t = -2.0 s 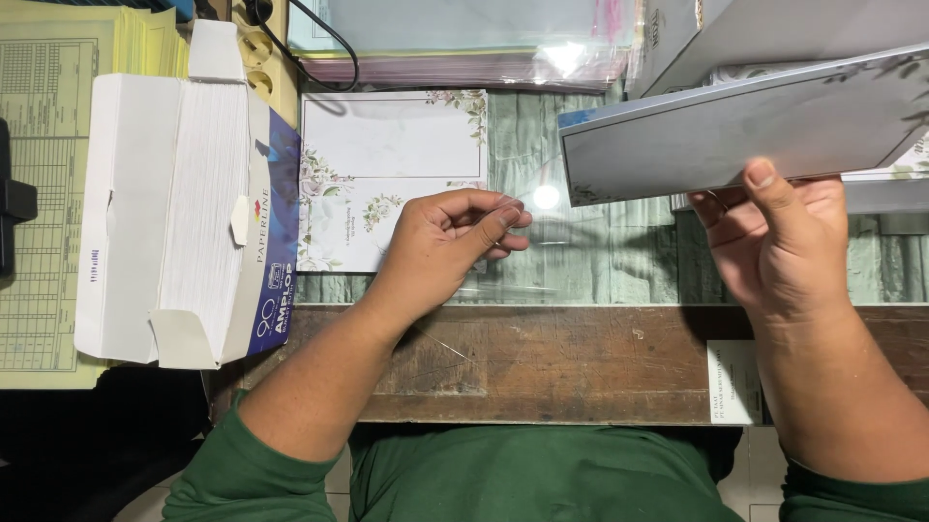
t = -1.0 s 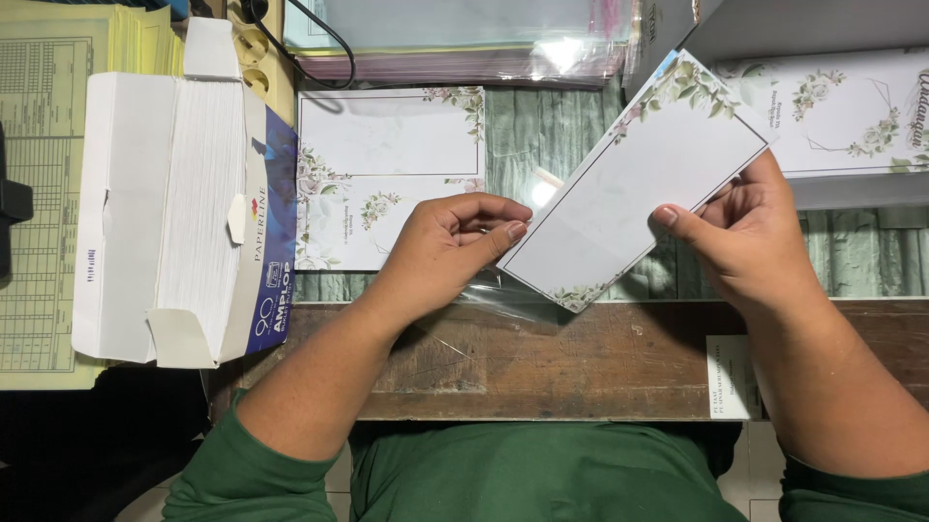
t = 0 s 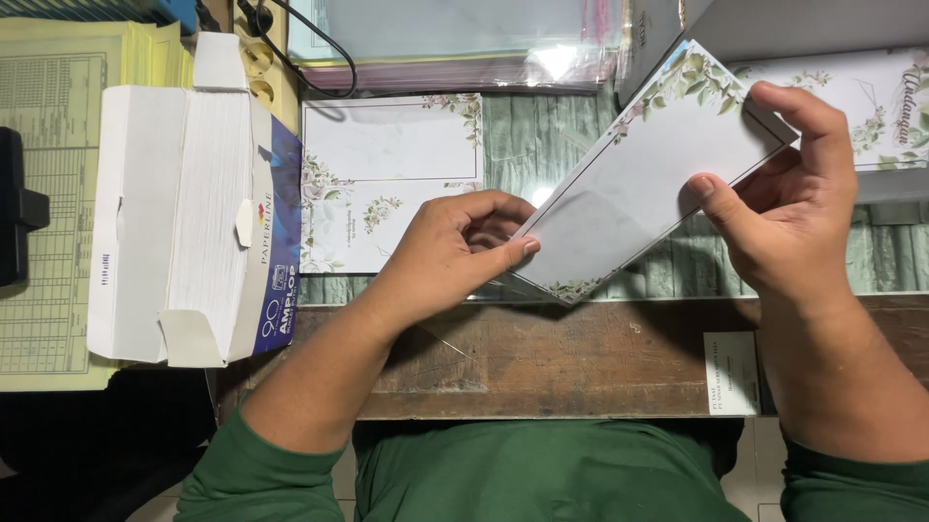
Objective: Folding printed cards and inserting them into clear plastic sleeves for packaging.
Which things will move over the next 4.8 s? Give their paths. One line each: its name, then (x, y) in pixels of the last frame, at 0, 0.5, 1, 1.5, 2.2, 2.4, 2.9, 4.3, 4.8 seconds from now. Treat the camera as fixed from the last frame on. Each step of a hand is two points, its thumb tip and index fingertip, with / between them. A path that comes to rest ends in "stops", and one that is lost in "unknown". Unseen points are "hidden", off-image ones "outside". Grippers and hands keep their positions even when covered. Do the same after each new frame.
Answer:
folded floral invitation card: (646, 177) (747, 76) (681, 108) (616, 156) (624, 169) (625, 159) (638, 136) (700, 117) (741, 106)
clear plastic sleeve: (595, 218) (718, 93) (690, 95) (642, 123) (634, 141) (634, 134) (639, 128) (693, 101) (574, 132)
left hand: (534, 246)/(535, 221) (614, 127)/(616, 86) (609, 123)/(618, 88) (612, 130)/(615, 90) (615, 126)/(622, 73) (624, 143)/(627, 76) (576, 163)/(595, 122) (522, 190)/(542, 142) (486, 175)/(511, 136)
right hand: (700, 177)/(766, 94) (886, 4)/outside (838, 51)/(837, 0) (707, 144)/(696, 118) (706, 141)/(712, 106) (705, 129)/(710, 102) (723, 112)/(727, 97) (807, 124)/(849, 95) unknown

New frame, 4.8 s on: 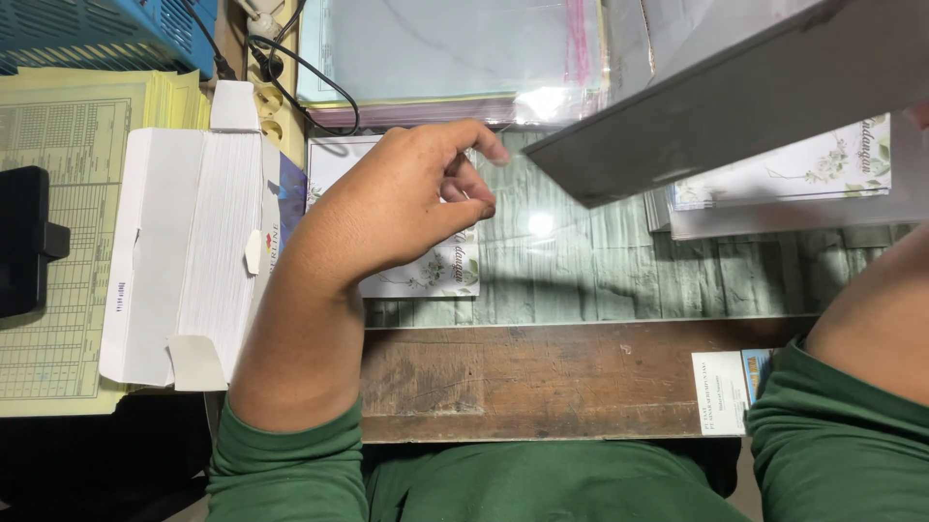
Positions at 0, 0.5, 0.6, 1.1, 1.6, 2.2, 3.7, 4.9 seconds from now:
folded floral invitation card: (714, 140) (741, 132) (687, 149) (647, 303) (615, 285) (577, 246) (569, 308) (572, 317)
clear plastic sleeve: (559, 167) (485, 195) (498, 197) (545, 179) stops
left hand: (479, 206)/(502, 170) (399, 188)/(371, 129) (434, 177)/(406, 99) (437, 255)/(470, 224) (530, 272)/(528, 235) (489, 233)/(480, 196) (557, 413)/(581, 339) (564, 394)/(570, 358)

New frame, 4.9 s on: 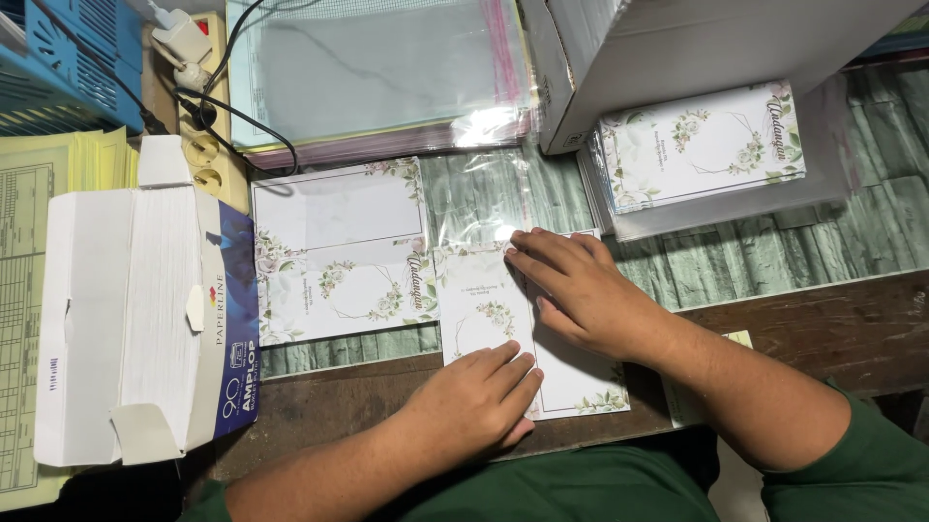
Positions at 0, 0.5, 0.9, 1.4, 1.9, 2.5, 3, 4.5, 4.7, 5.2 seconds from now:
folded floral invitation card: (531, 331) (531, 330) (529, 331) (530, 340) (527, 339) (498, 333) (520, 282) (532, 342) stops
left hand: (533, 409)/(534, 373) (526, 444)/(535, 343) (530, 438)/(533, 342) (523, 438)/(532, 341) (545, 416)/(546, 406) (451, 374)/(459, 349) (445, 325)/(337, 216) (512, 377)/(502, 333) (503, 383)/(501, 331) (486, 363)/(496, 314)
right hand: (544, 301)/(507, 254) (545, 288)/(522, 240) (544, 291)/(534, 233) (545, 297)/(530, 240) (547, 291)/(531, 244) (576, 377)/(545, 317) (606, 264)/(621, 222) (556, 367)/(513, 299) (538, 375)/(505, 306) (524, 368)/(489, 290)

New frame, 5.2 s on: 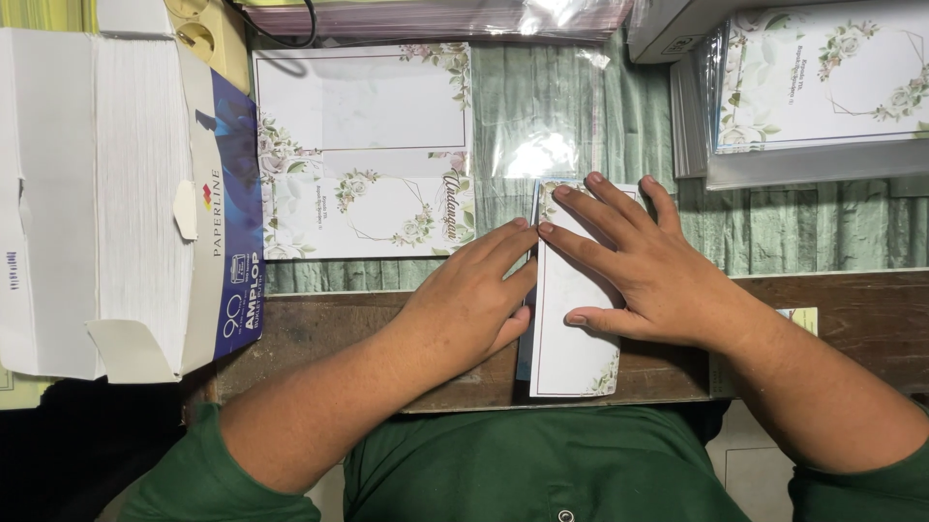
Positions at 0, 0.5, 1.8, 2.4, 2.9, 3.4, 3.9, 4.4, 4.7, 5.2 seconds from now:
folded floral invitation card: (581, 290) (581, 298) (567, 267) (571, 213) (579, 229) (581, 236) (583, 236) (622, 337) (590, 292) (586, 282)
left hand: (521, 309)/(544, 258) (522, 297)/(529, 274) (542, 254)/(539, 215) (514, 222)/(515, 195) (522, 230)/(517, 205) (522, 231)/(523, 218) (521, 233)/(522, 211) (524, 343)/(546, 336) (514, 331)/(533, 346) (493, 276)/(514, 279)
right hand: (569, 322)/(542, 229) (572, 330)/(542, 240) (629, 220)/(730, 104) (580, 198)/(622, 109) (585, 224)/(626, 146) (584, 235)/(615, 163) (587, 238)/(617, 171) (698, 359)/(682, 341) (673, 337)/(673, 347) (680, 342)/(678, 347)

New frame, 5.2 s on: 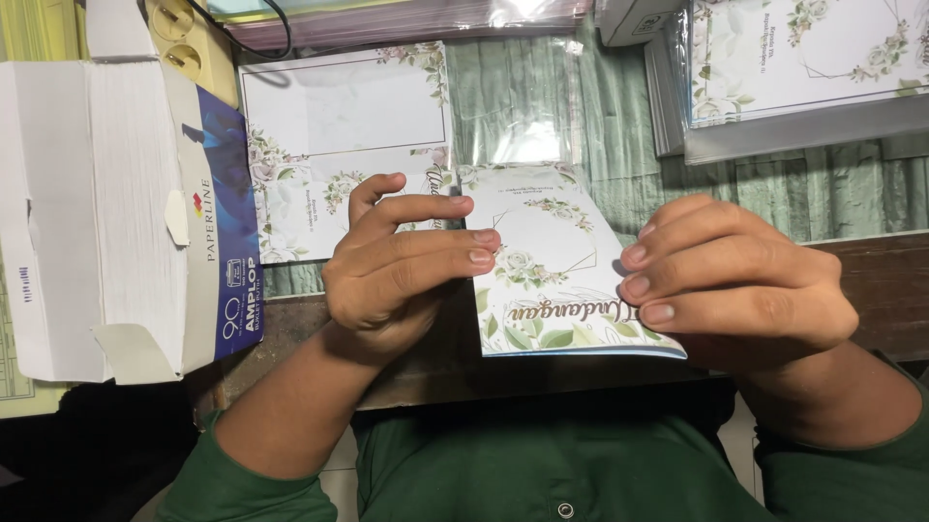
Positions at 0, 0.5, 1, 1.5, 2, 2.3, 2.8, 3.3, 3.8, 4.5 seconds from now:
folded floral invitation card: (552, 258) (557, 249) (556, 250) (550, 246) (568, 256) (578, 264) (579, 261) (578, 262) (588, 270) (599, 269)
left hand: (462, 259)/(484, 261) (467, 248)/(478, 250) (468, 243)/(476, 247) (465, 241)/(472, 242) (474, 251)/(481, 250) (476, 258)/(487, 253) (474, 253)/(483, 249) (473, 250)/(483, 249) (479, 252)/(487, 255) (489, 264)/(499, 262)
right hand: (647, 310)/(646, 316) (657, 305)/(661, 288) (664, 305)/(665, 286) (687, 308)/(703, 288) (686, 289)/(752, 243) (706, 292)/(794, 244) (635, 274)/(689, 205) (655, 282)/(697, 229) (672, 283)/(725, 246) (698, 275)/(775, 221)

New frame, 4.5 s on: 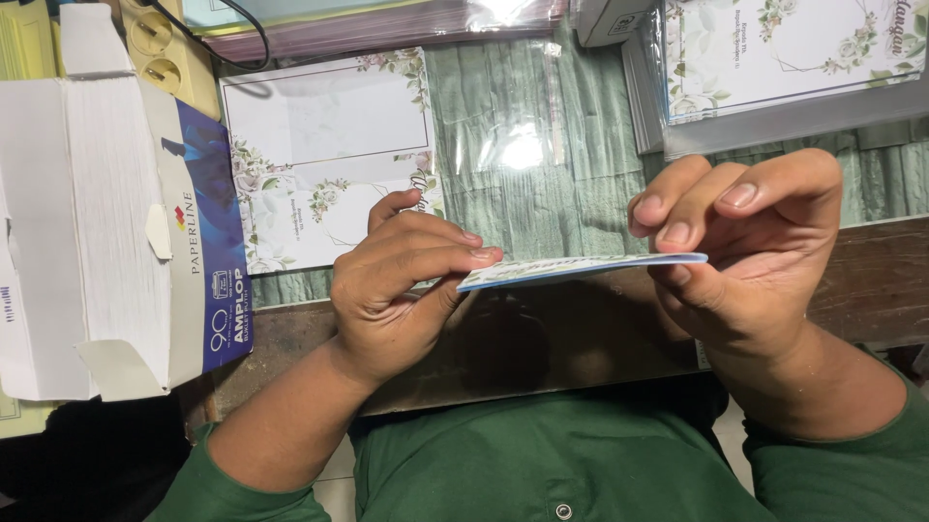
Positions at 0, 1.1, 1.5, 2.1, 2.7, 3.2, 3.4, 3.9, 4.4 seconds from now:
folded floral invitation card: (578, 268) (586, 271) (562, 259) (526, 226) (513, 208) (506, 203) (502, 197) (497, 183) (480, 171)
left hand: (470, 267)/(480, 264) (482, 265)/(490, 266) (488, 258)/(481, 252) (461, 223)/(457, 214) (449, 208)/(444, 197) (441, 199)/(438, 191) (436, 197)/(431, 185) (431, 192)/(427, 183) (410, 182)/(405, 172)
right hand: (675, 271)/(746, 214) (684, 258)/(750, 202) (665, 204)/(712, 153) (592, 206)/(611, 147) (574, 211)/(586, 162) (550, 235)/(563, 202) (551, 229)/(569, 205) (551, 233)/(559, 198) (544, 241)/(558, 219)

